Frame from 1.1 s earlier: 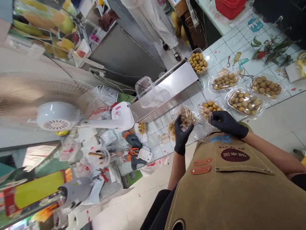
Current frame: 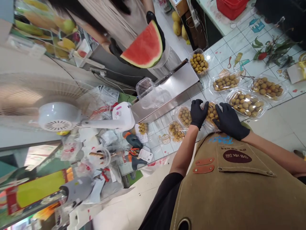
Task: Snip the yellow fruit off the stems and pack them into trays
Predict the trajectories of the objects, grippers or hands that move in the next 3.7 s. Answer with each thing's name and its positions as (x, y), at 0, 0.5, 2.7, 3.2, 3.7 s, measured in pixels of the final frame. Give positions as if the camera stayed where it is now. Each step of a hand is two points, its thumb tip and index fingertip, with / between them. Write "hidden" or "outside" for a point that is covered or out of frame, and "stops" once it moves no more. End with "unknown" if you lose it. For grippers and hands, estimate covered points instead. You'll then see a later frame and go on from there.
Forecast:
clear plastic clamshell tray of yellow fruit: (211, 113) (209, 113) (190, 138) (168, 156) (164, 144)
right hand: (214, 117)/(216, 105) (208, 124)/(214, 103) (200, 147)/(208, 141) (173, 164)/(181, 153) (182, 117)/(188, 104)

